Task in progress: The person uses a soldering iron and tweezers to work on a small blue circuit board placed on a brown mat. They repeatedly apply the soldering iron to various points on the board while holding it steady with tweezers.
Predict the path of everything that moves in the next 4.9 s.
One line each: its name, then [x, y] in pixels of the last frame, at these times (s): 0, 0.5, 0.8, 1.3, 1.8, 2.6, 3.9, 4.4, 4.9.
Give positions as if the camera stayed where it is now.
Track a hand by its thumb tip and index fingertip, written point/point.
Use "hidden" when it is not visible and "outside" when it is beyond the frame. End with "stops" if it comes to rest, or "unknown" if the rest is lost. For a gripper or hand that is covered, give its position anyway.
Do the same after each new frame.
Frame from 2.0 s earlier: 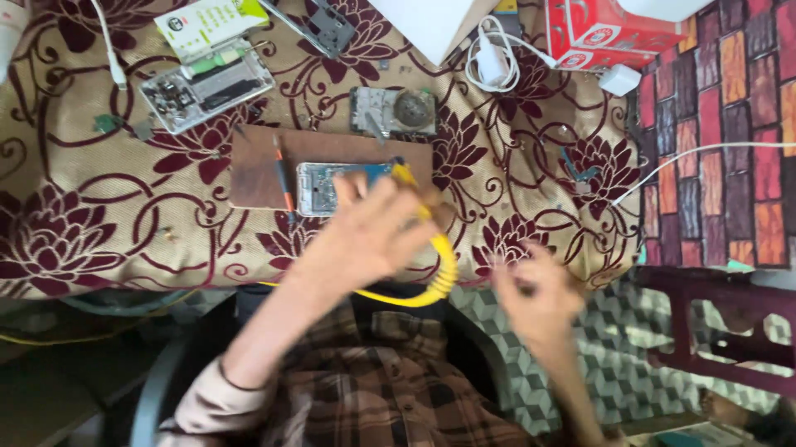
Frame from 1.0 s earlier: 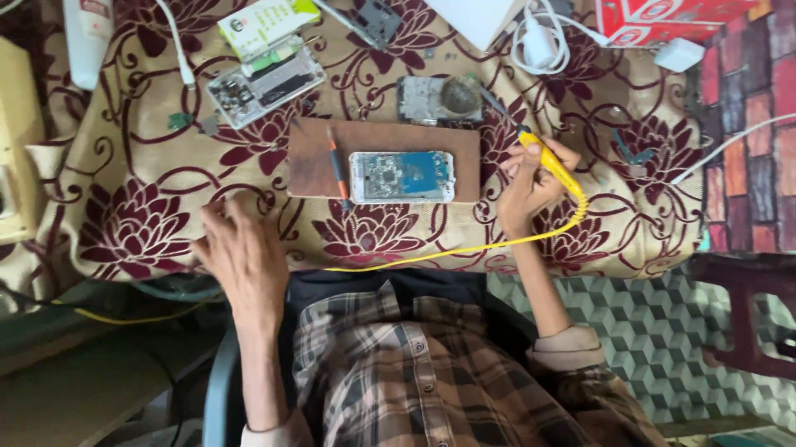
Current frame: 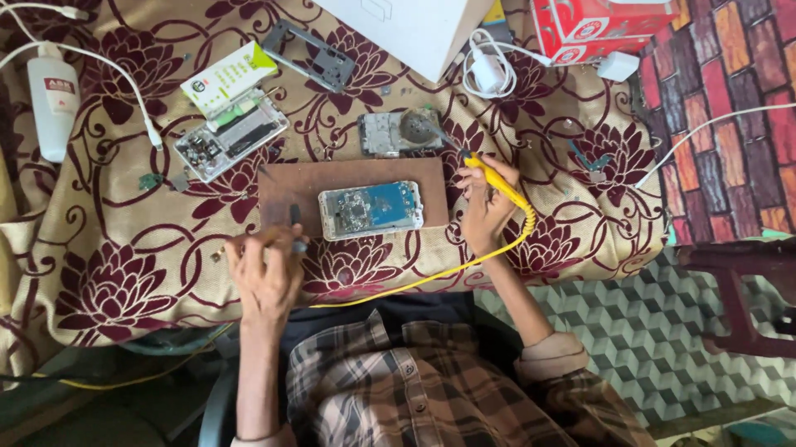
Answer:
yellow soldering iron: [480, 168] [479, 169] [479, 165] [461, 156] [458, 153] [461, 155] [458, 155] [491, 193] [494, 203]
orange and gray screwdriver: [296, 226] [329, 200] [321, 206] [303, 200] [313, 205] [316, 207] [312, 206] [303, 198] [303, 195]
left hand: [291, 235]/[292, 224] [330, 198]/[336, 194] [325, 201]/[327, 194] [310, 195]/[311, 188] [320, 197]/[319, 191] [322, 198]/[322, 192] [320, 200]/[322, 192] [309, 194]/[311, 184] [308, 191]/[308, 179]
right hand: [478, 167]/[484, 157] [479, 166]/[484, 157] [479, 161]/[482, 152] [459, 155]/[462, 146] [457, 150]/[460, 144] [463, 152]/[464, 148] [461, 148]/[461, 144] [526, 185]/[500, 178] [524, 188]/[504, 187]

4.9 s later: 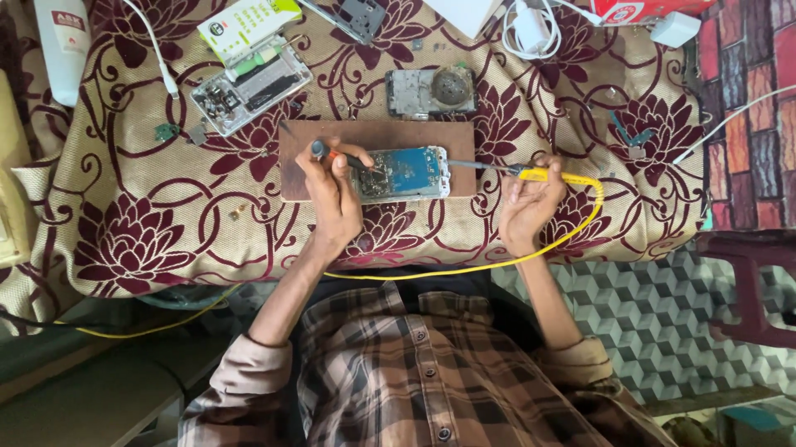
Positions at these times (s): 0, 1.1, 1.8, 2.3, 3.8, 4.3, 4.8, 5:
yellow soldering iron: [531, 174] [530, 167] [533, 168] [529, 168] [530, 183] [518, 185] [513, 185] [511, 187]
orange and gray screwdriver: [331, 154] [342, 172] [321, 154] [327, 156] [323, 158] [315, 158] [313, 152] [315, 151]
left hand: [337, 150]/[336, 137] [346, 173]/[346, 164] [329, 155]/[332, 151] [330, 151]/[337, 142] [326, 153]/[332, 151] [316, 152]/[323, 150] [314, 148]/[321, 144] [318, 146]/[322, 134]
right hand: [566, 159]/[543, 157] [563, 164]/[542, 157] [573, 168]/[546, 156] [571, 157]/[539, 148] [569, 173]/[547, 165] [548, 178]/[531, 169] [541, 179]/[525, 172] [538, 180]/[524, 175]

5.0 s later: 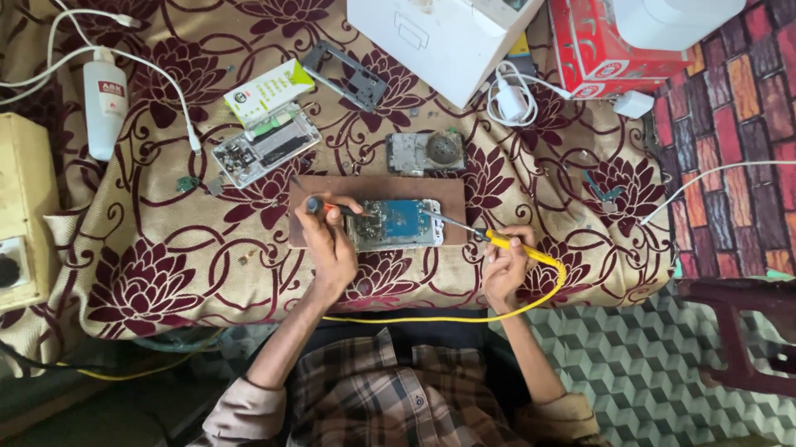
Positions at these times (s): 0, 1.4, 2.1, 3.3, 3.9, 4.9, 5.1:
yellow soldering iron: [498, 238] [493, 244] [473, 208] [478, 210] [479, 193] [482, 189] [486, 193]
left hand: [328, 201]/[332, 191] [328, 202]/[316, 173] [331, 206]/[320, 180] stops
right hand: [521, 233]/[509, 228] [514, 234]/[505, 232] [488, 193]/[490, 208] [478, 189]/[491, 216] [478, 175]/[482, 187] [484, 181]/[483, 183] [491, 184]/[487, 186]

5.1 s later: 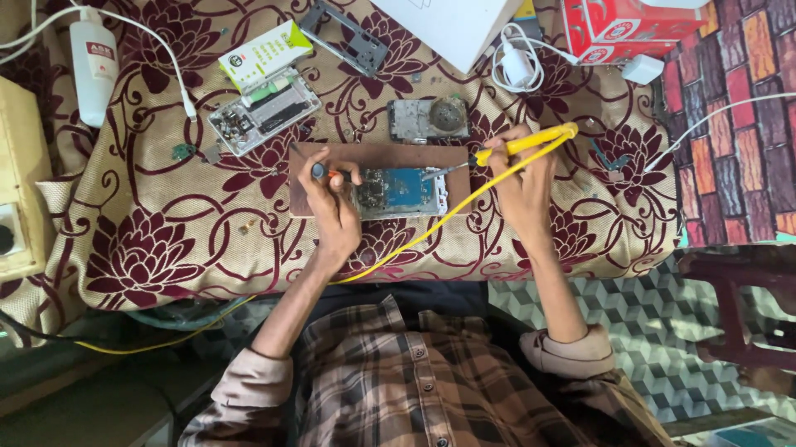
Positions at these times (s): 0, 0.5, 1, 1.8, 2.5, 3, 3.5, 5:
yellow soldering iron: [493, 154] [529, 144] [524, 135] [502, 128] [506, 127] [509, 141] [503, 130] [513, 203]
right hand: [498, 144]/[494, 147] [551, 126]/[527, 141] [556, 114]/[525, 130] [522, 109]/[510, 116] [521, 114]/[511, 122] [532, 122]/[522, 133] [522, 115]/[512, 124] [547, 190]/[531, 186]

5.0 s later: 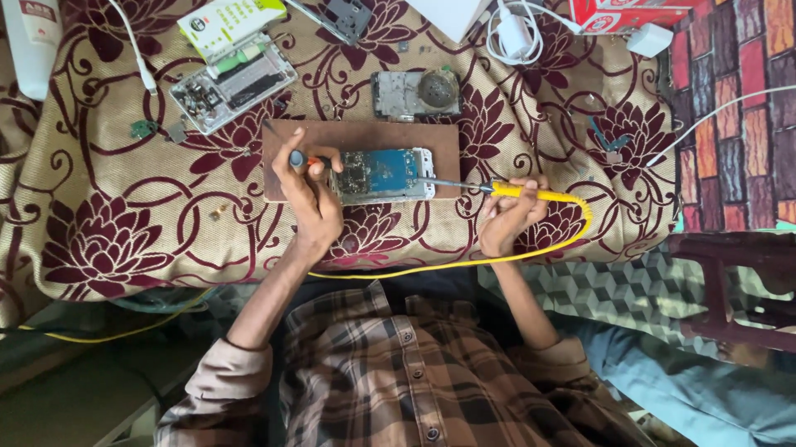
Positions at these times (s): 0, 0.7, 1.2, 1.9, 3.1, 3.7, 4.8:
yellow soldering iron: [505, 189] [499, 185] [496, 193] [467, 175] [473, 170] [507, 176] [490, 207]
left hand: [312, 152]/[298, 120] [314, 149]/[302, 122] [320, 159]/[312, 134] [311, 160]/[302, 132] [312, 152]/[299, 122] [317, 158]/[306, 133] [311, 153]/[303, 129]
right hand: [541, 175]/[524, 171] [528, 176]/[517, 177] [523, 185]/[518, 192] [467, 161]/[484, 176] [467, 153]/[478, 160] [539, 174]/[522, 171] [512, 205]/[503, 200]

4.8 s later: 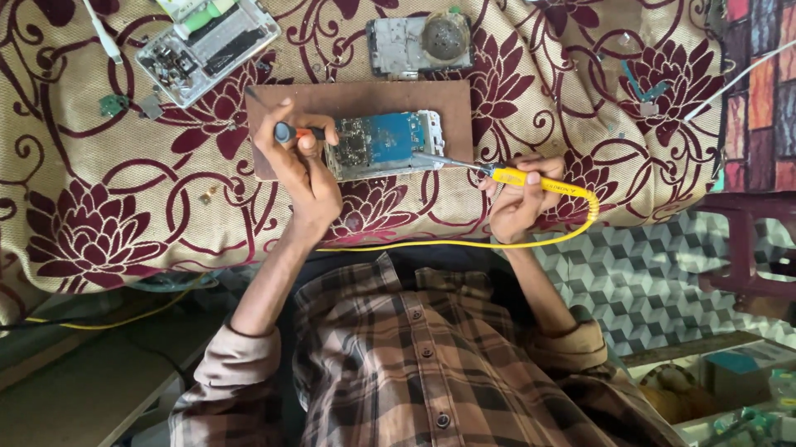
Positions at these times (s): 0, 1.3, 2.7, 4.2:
left hand: [300, 127]/[287, 99] [305, 131]/[289, 102] [305, 135]/[295, 106] [307, 139]/[301, 109]
right hand: [533, 174]/[523, 168] [533, 179]/[525, 169] [529, 195]/[529, 183] [546, 179]/[533, 167]

